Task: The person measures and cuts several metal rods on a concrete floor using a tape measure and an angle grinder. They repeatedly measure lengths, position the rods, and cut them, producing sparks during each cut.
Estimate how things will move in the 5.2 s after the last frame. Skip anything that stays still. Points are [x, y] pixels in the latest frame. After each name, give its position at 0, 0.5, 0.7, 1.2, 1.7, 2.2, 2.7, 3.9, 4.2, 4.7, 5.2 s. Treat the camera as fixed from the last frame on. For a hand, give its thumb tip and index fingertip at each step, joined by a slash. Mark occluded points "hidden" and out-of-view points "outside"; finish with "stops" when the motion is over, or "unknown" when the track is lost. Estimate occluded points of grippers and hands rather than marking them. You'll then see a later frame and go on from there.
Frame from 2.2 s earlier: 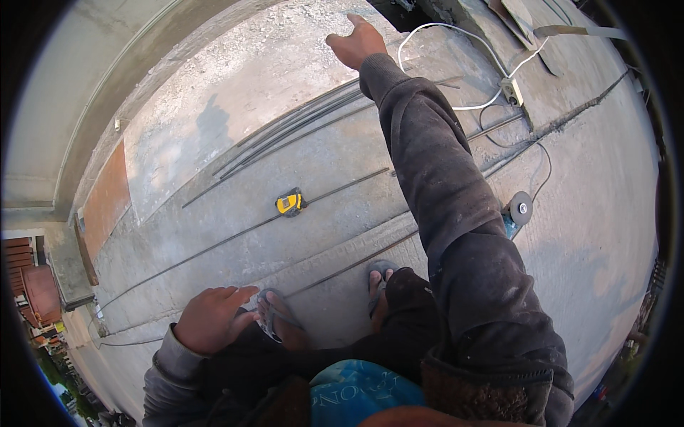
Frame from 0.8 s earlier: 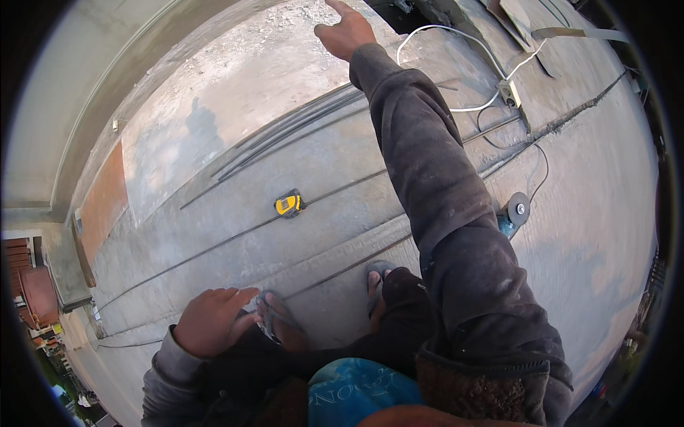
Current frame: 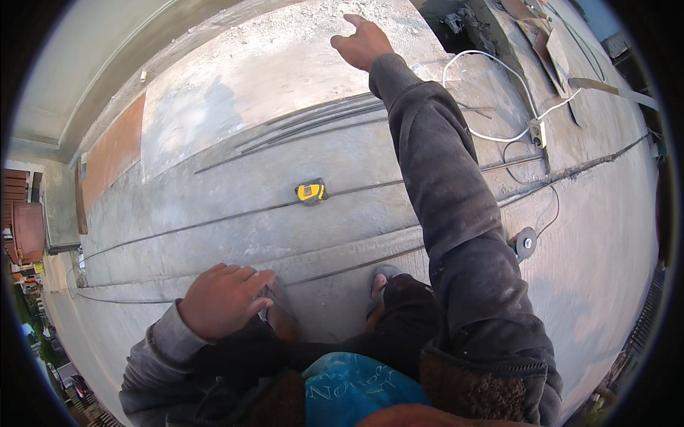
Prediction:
left hand: [268, 304]/[268, 277] [265, 314]/[267, 288] [264, 317]/[271, 282] [266, 324]/[268, 294] [265, 325]/[270, 296] [258, 319]/[271, 299] [278, 323]/[276, 304] [279, 324]/[279, 318] [275, 320]/[274, 315] [273, 321]/[273, 310] [268, 324]/[272, 308]
right hand: [333, 41]/[348, 14] [290, 53]/[305, 22] [268, 53]/[282, 23] [223, 76]/[234, 42] [181, 98]/[189, 61] [150, 120]/[150, 93] [127, 152]/[130, 114] [125, 178]/[119, 145] [112, 188]/[102, 151] [105, 200]/[93, 163] [102, 209]/[90, 170]

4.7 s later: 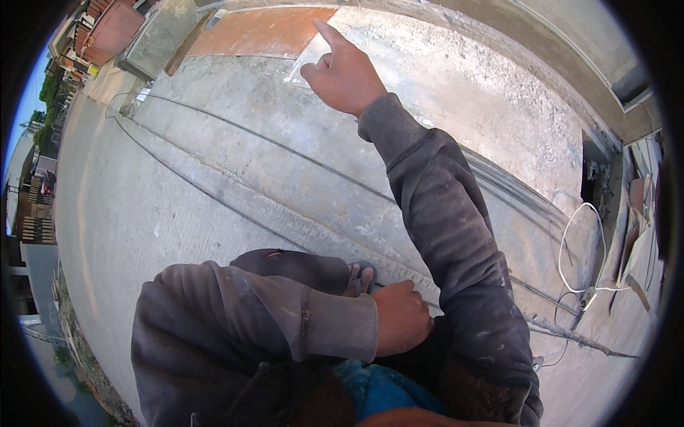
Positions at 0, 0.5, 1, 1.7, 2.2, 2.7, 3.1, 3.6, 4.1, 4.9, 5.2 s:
left hand: [409, 326]/[405, 314] [410, 329]/[405, 312] [407, 327]/[405, 315] [411, 329]/[404, 310] [405, 327]/[402, 312] [408, 322]/[406, 301] [400, 323]/[396, 309] [407, 337]/[408, 332] [386, 350]/[384, 343] [409, 317]/[413, 310] [420, 310]/[427, 299]
right hand: [310, 70]/[324, 24] [297, 74]/[313, 25] [280, 80]/[296, 27] [259, 86]/[274, 28] [246, 87]/[259, 22] [251, 94]/[264, 35] [245, 96]/[251, 31] [328, 181]/[323, 164] [494, 301]/[495, 296] [534, 290]/[536, 287] [524, 244]/[529, 237]

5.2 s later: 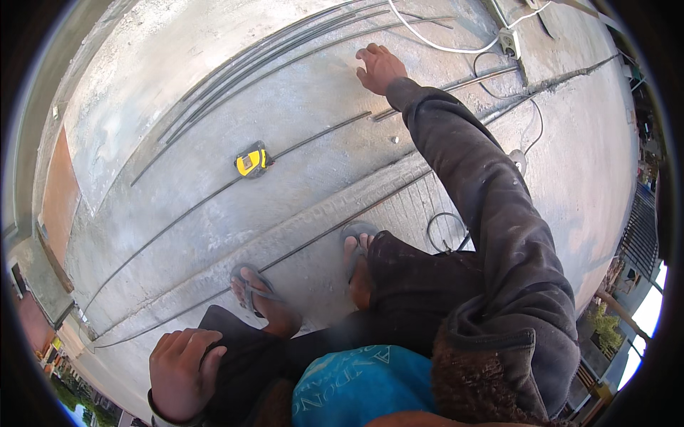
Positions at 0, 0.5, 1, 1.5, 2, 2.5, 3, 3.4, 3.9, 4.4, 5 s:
medium-length metal rod: [256, 79] [256, 79] [256, 79] [256, 79] [256, 79] [256, 79] [256, 79] [256, 79] [259, 86] [256, 104] [257, 103]
bunch of short metal rods: [270, 56] [269, 66] [281, 67] [279, 69] [284, 70] [277, 62] [262, 47] stops
left hand: [222, 352]/[215, 340] [223, 367]/[212, 349] [219, 356]/[208, 336] [209, 343]/[204, 324] [213, 349]/[203, 326] [219, 353]/[204, 328] [215, 353]/[201, 326] [208, 345]/[201, 319] [217, 354]/[207, 327] [219, 356]/[208, 329] [213, 342]/[210, 318]
right hand: [362, 69]/[360, 56] [267, 80]/[259, 54] [267, 69]/[270, 58] [265, 61]/[261, 53] [269, 71]/[268, 68] [273, 64]/[268, 61] [251, 51]/[248, 51] [250, 52]/[246, 49] [275, 76]/[271, 70] [274, 96]/[266, 93] [276, 85]/[271, 80]

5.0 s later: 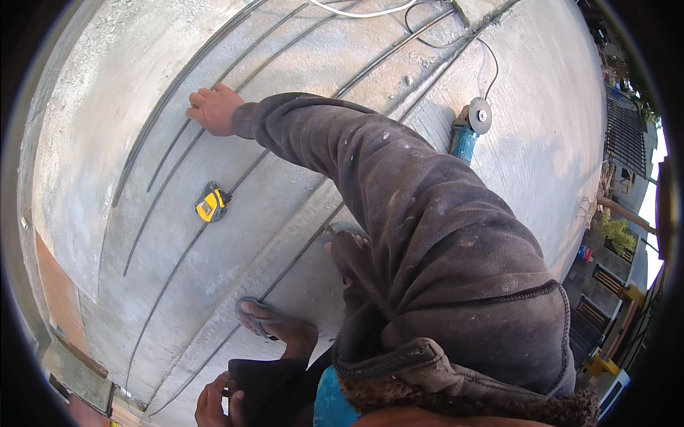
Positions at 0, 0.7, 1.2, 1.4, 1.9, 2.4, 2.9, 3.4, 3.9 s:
bunch of short metal rods: [184, 73] [184, 73] [184, 73] [184, 73] [184, 73] [184, 73] [179, 94] [178, 93] [174, 94]
short metal rod: [436, 77] [436, 77] [439, 86] [431, 76] [306, 76] [190, 85] [198, 96] [217, 109] [217, 109]
left hand: [238, 393]/[227, 372] [250, 394]/[238, 373] [247, 392]/[237, 370] [246, 392]/[235, 370] [255, 399]/[238, 378] [265, 409]/[246, 391] [258, 408]/[238, 391] [255, 401]/[235, 386] [254, 402]/[233, 385]
right hand: [204, 118]/[197, 115] [408, 56]/[407, 57] [420, 95]/[416, 92] [414, 85]/[404, 81] [287, 88]/[262, 85] [160, 133]/[149, 131] [191, 120]/[184, 93] [181, 108]/[173, 92] [182, 91]/[176, 87]

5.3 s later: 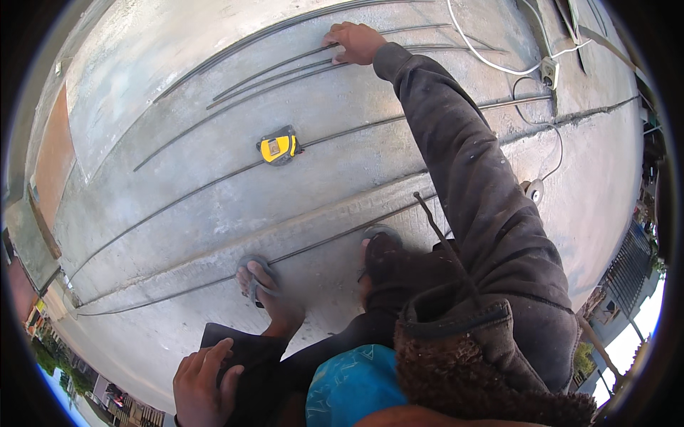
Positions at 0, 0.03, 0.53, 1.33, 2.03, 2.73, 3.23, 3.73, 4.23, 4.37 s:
yellow tape measure: [278, 146] [278, 146] [278, 146] [278, 146] [278, 146] [261, 193] [264, 199] stops
long metal rod: [224, 177] [224, 177] [224, 177] [224, 177] [224, 177] [224, 177] [203, 178] [197, 170] [300, 138] [340, 133]
long metal rod: [275, 260] [275, 260] [275, 260] [275, 260] [275, 260] [275, 260] [280, 250] [273, 238] [324, 201] [338, 200]
short metal rod: [326, 47] [327, 47] [316, 51] [306, 25] stops
left hand: [237, 366]/[228, 338] [238, 366]/[228, 337] [235, 360]/[225, 335] [254, 366]/[246, 339] [275, 164]/[256, 126] [265, 195]/[249, 168] [194, 182]/[188, 177] [186, 175]/[182, 176] [283, 135]/[277, 136] [324, 126]/[315, 129]
right hand: [332, 53]/[325, 40] [333, 55]/[327, 42] [331, 51]/[328, 44] [420, 81]/[419, 81] [376, 197]/[371, 194] [343, 221]/[338, 217] [328, 236]/[325, 232] [327, 225]/[330, 219] [430, 163]/[432, 158] [455, 157]/[454, 152]

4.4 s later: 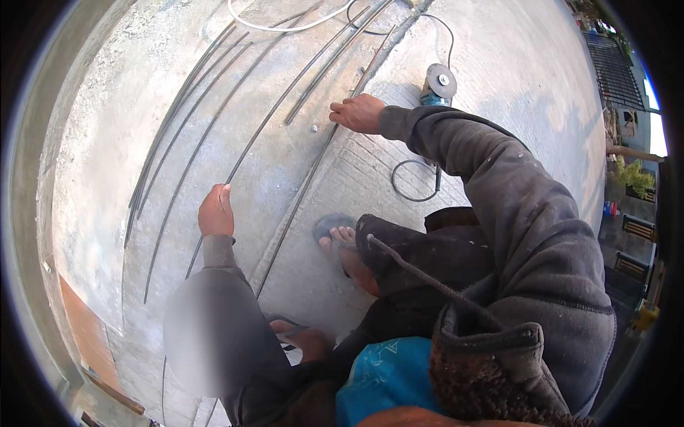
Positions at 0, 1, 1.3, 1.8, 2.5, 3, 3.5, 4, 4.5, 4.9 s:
long metal rod: [227, 186] [234, 167] [235, 166] [235, 168] [188, 255] [186, 267] [195, 247] [196, 252] [217, 211] [230, 190]
long metal rod: [286, 230] [297, 248] stops
short metal rod: [335, 57] [335, 57] [337, 57] [343, 63] [211, 140] [161, 111] stops
left hand: [226, 187]/[225, 193] [231, 183]/[234, 175] [228, 186]/[233, 178] [231, 185]/[232, 178] [199, 239]/[196, 239] [205, 260]/[200, 259] [197, 250]/[191, 247] [197, 255]/[193, 258] [215, 218]/[211, 223] [226, 195]/[221, 201]
right hand: [344, 121]/[340, 118] [321, 72]/[327, 87] [320, 66]/[327, 81] [329, 70]/[333, 82] [198, 160]/[203, 151] [186, 199]/[187, 196] [312, 90]/[315, 97] [319, 77]/[320, 87] [312, 90]/[314, 95] [317, 87]/[324, 89]

